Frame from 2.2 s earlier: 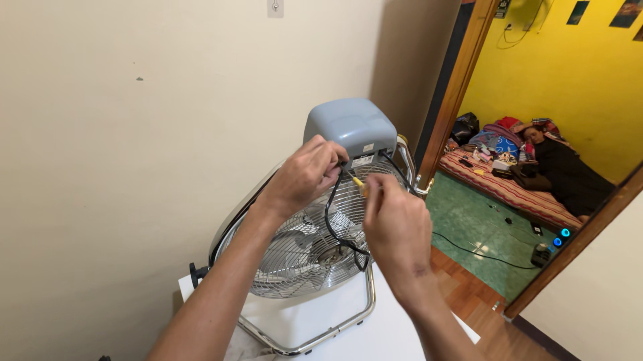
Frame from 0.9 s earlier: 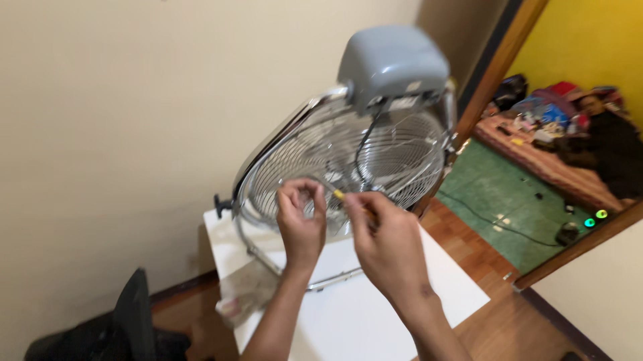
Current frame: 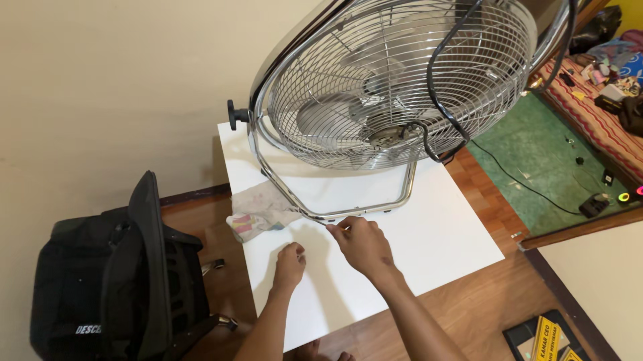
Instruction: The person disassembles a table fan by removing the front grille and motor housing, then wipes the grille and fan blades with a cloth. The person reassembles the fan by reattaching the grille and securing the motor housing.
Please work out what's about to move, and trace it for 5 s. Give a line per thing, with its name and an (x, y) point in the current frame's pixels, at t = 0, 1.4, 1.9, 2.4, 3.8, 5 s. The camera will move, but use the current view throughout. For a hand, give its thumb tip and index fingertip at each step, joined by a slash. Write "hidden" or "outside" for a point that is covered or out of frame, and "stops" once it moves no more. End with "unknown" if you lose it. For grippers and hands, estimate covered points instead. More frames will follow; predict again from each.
orange and yellow screwdriver: (340, 229) outside outside outside outside outside
chrome table fan with blue blades: (387, 100) (386, 104) (392, 97) (418, 87) (422, 99) (420, 101)
left hand: (302, 258)/(301, 249) outside outside outside outside outside
right hand: (329, 227)/(341, 233) outside outside outside outside outside

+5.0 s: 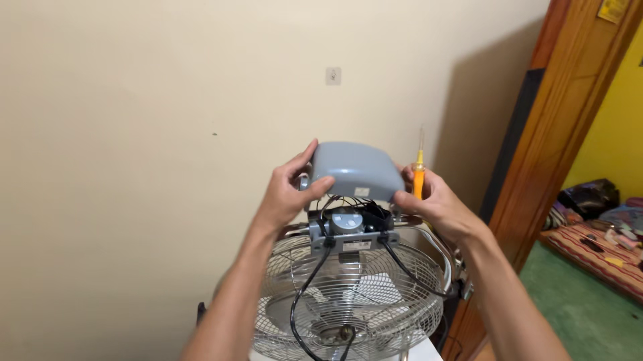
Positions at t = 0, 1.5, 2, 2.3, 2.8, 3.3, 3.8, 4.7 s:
orange and yellow screwdriver: (419, 170) (432, 161) (435, 181) (434, 191) (435, 174) (435, 175) (433, 197) (436, 216)
chrome table fan with blue blades: (344, 301) (344, 301) (344, 301) (344, 301) (344, 301) (344, 301) (377, 302) (391, 310)
grey motor housing cover with green panel: (356, 171) (357, 167) (359, 188) (356, 202) (352, 191) (356, 189) (374, 193) (377, 218)
left hand: (332, 185)/(315, 146) (316, 190)/(312, 187) (320, 213)/(305, 192) (324, 222)/(303, 198) (324, 207)/(304, 192) (322, 209)/(305, 200) (326, 212)/(303, 213) (302, 220)/(295, 225)
right hand: (392, 197)/(393, 182) (392, 195)/(414, 167) (396, 224)/(409, 184) (392, 239)/(408, 194) (405, 184)/(420, 183) (414, 179)/(417, 185) (420, 205)/(414, 207) (422, 252)/(435, 235)

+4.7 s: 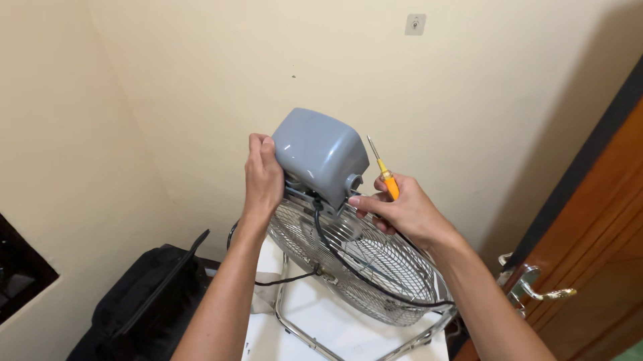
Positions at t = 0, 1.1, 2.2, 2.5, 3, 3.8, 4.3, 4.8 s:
orange and yellow screwdriver: (386, 174) (346, 145) (279, 97) hidden hidden (413, 120) (452, 141) (457, 161)
chrome table fan with blue blades: (347, 256) (361, 269) (340, 256) (341, 255) (348, 257) (368, 250) stops
grey motor housing cover with green panel: (320, 153) (301, 151) stops
left hand: (264, 137)/(273, 145) (297, 237)/(293, 240) (390, 272)/(357, 270) (388, 279)/(351, 275) (379, 267)/(350, 266) (291, 222)/(290, 189) (287, 188)/(294, 163) (293, 187)/(299, 161)
right hand: (353, 200)/(381, 193) (335, 159)/(334, 154) (281, 147)/(274, 149) (268, 145)/(260, 146) (284, 136)/(278, 134) (402, 123)/(397, 130) (436, 142)/(446, 150) (439, 159)/(451, 163)

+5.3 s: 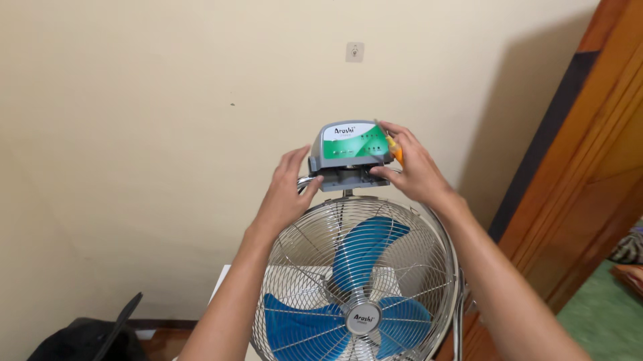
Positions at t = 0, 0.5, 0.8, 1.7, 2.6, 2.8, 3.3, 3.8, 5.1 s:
orange and yellow screwdriver: (394, 146) (397, 127) (397, 116) (413, 139) (446, 163) (485, 220) (448, 299) (341, 303) (259, 227)
chrome table fan with blue blades: (352, 291) (352, 291) (352, 291) (352, 291) (352, 291) (356, 298) (360, 277) (360, 277) (346, 271)
grey motor housing cover with green panel: (352, 144) (343, 134) (341, 125) (353, 144) (356, 138) stops
left hand: (318, 179)/(306, 147) (318, 156)/(314, 134) (313, 146)/(311, 130) (314, 171)/(316, 150) (315, 191)/(313, 175) (379, 257)/(381, 242) (402, 317)/(396, 299) (287, 290)/(288, 282) (287, 222)/(273, 221)
right hand: (372, 169)/(382, 128) (378, 144)/(390, 135) (378, 132)/(392, 136) (385, 159)/(389, 137) (416, 168)/(420, 165) (449, 219)/(459, 234) (431, 308)/(429, 300) (323, 308)/(336, 315) (289, 235)/(289, 227)

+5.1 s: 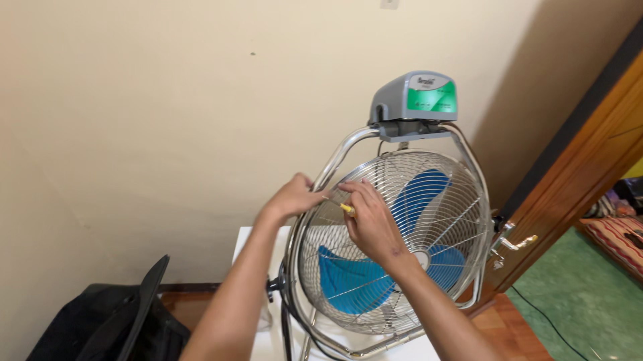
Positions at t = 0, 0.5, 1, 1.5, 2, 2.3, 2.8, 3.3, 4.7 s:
orange and yellow screwdriver: (346, 208) (443, 229) (415, 315) outside outside outside hidden hidden hidden
chrome table fan with blue blades: (392, 244) (401, 260) (431, 255) (431, 255) (431, 255) (431, 255) (431, 255) (431, 255) (441, 251)
left hand: (330, 196)/(311, 194) (357, 186)/(345, 168) (347, 260)/(343, 254) (286, 339)/(275, 331) outside/(297, 356) (349, 302)/(350, 296) (452, 238)/(451, 225) (469, 203)/(472, 185) (470, 189)/(459, 182)
right hand: (347, 211)/(349, 203) (409, 223)/(421, 226) (376, 316)/(371, 303) outside outside (353, 311)/(350, 298) (452, 226)/(450, 210) (466, 168)/(454, 169) (456, 152)/(443, 154)

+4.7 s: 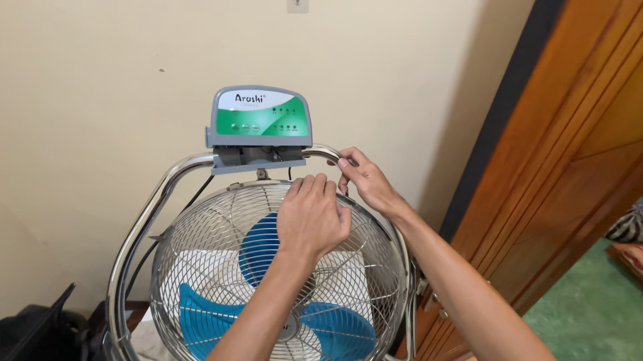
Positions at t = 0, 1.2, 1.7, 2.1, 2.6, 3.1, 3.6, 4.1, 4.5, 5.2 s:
left hand: (340, 206)/(330, 197) (341, 209)/(334, 197) (338, 209)/(332, 199) (337, 206)/(330, 194) (407, 270)/(411, 248) (418, 276)/(411, 263) (421, 276)/(411, 264) (421, 276)/(412, 263) (419, 278)/(411, 265) (419, 293)/(420, 274)
right hand: (342, 162)/(334, 164) (366, 168)/(352, 195) (375, 165)/(370, 181) (366, 195)/(361, 195) (438, 271)/(418, 272) (418, 269)/(403, 265) (417, 272)/(406, 265) (415, 275)/(404, 266) (428, 290)/(416, 284) (411, 326)/(395, 320)

